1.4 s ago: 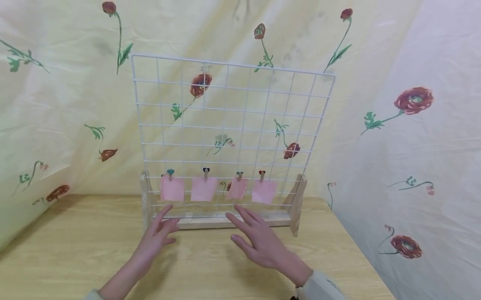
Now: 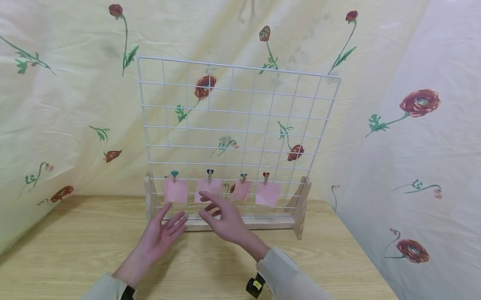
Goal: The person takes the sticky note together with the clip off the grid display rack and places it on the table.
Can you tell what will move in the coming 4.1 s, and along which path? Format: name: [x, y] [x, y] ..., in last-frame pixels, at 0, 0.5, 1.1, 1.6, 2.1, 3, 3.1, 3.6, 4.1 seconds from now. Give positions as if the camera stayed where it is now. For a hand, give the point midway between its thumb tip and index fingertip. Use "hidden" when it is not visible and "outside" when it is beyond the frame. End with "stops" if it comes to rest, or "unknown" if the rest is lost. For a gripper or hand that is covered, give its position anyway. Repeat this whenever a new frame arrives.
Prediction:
left hand: [175, 205] [176, 203] [177, 200] [178, 196] [178, 195] [176, 194] stops
right hand: [207, 203] [195, 190] [191, 181] [188, 178] [184, 174] [181, 169] stops

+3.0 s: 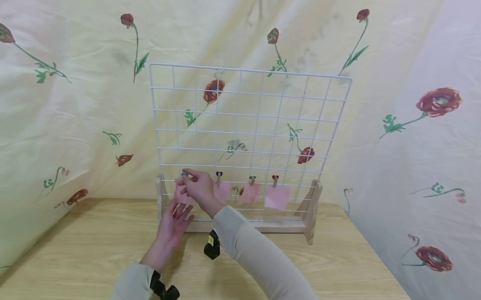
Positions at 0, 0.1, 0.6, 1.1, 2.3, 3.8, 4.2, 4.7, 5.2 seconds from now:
pink sticky note: [183, 195] [183, 195] [183, 196] [183, 195] [178, 197] [177, 213] [176, 218] [176, 224] [177, 230]
wooden clip with teal top: [185, 176] [185, 176] [185, 176] [185, 174] [192, 170] [233, 200] [248, 206] [259, 212] [268, 215]
left hand: [185, 197] [184, 198] [184, 197] [183, 196] [176, 199] [171, 213] [172, 217] [172, 222] [175, 226]
right hand: [190, 172] [190, 173] [190, 174] [190, 172] [195, 169] [236, 199] [251, 207] [263, 213] [272, 216]

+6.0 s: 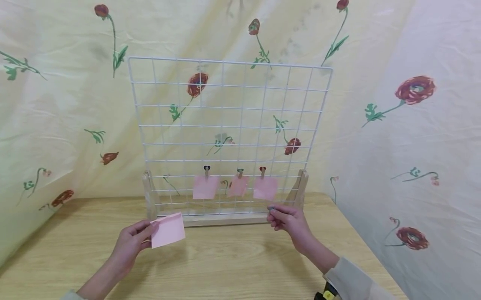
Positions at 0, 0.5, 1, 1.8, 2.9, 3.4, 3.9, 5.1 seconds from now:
pink sticky note: [168, 231] [168, 234] [166, 240] [164, 250] [164, 252] [164, 252] [164, 253] [167, 254]
wooden clip with teal top: [271, 209] [276, 215] [280, 220] [280, 229] [282, 232] [281, 233] [281, 233] [280, 237]
left hand: [167, 224] [167, 228] [166, 233] [167, 240] [166, 242] [167, 243] [166, 241] [168, 231]
right hand: [276, 211] [281, 215] [285, 221] [286, 230] [288, 233] [288, 232] [287, 232] [286, 226]

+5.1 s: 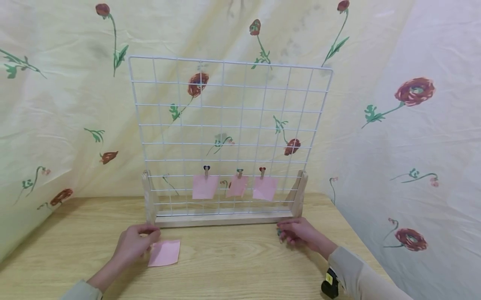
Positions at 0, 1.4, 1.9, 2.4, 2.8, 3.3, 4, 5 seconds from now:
left hand: [167, 231] [197, 204] [198, 198] [202, 193] [204, 189] stops
right hand: [286, 226] [250, 207] [234, 198] [221, 180] [215, 171] [213, 169] stops

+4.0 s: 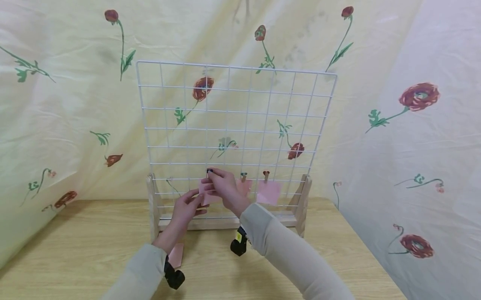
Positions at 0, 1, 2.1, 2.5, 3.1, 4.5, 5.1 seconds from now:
pink sticky note: [208, 193] [209, 194] [210, 196] [210, 204] [209, 216] [208, 230] [207, 241]
wooden clip with black top: [209, 172] [210, 172] [215, 171] [222, 176] [232, 185] [249, 202] [256, 215]
left hand: [210, 192] [211, 192] [211, 198] [210, 206] [208, 220] [206, 233] [206, 244]
right hand: [216, 171] [217, 171] [221, 170] [227, 175] [239, 185] [256, 204] [262, 215]

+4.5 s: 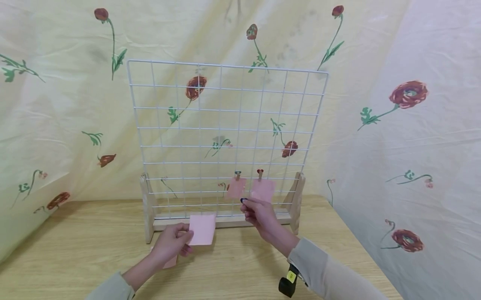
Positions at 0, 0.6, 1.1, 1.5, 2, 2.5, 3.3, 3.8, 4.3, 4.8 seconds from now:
pink sticky note: [202, 229] [201, 240] [201, 244] [201, 246] [201, 248] stops
wooden clip with black top: [243, 201] [250, 213] [256, 222] [257, 230] [257, 236] [258, 240] stops
left hand: [200, 232] [201, 243] [201, 246] [201, 247] [199, 247] [199, 248] [198, 247] [198, 246] [203, 239] [206, 229]
right hand: [250, 202] [257, 214] [262, 224] [263, 231] [263, 237] [265, 239] [266, 237] [266, 237] [266, 227] [263, 215]

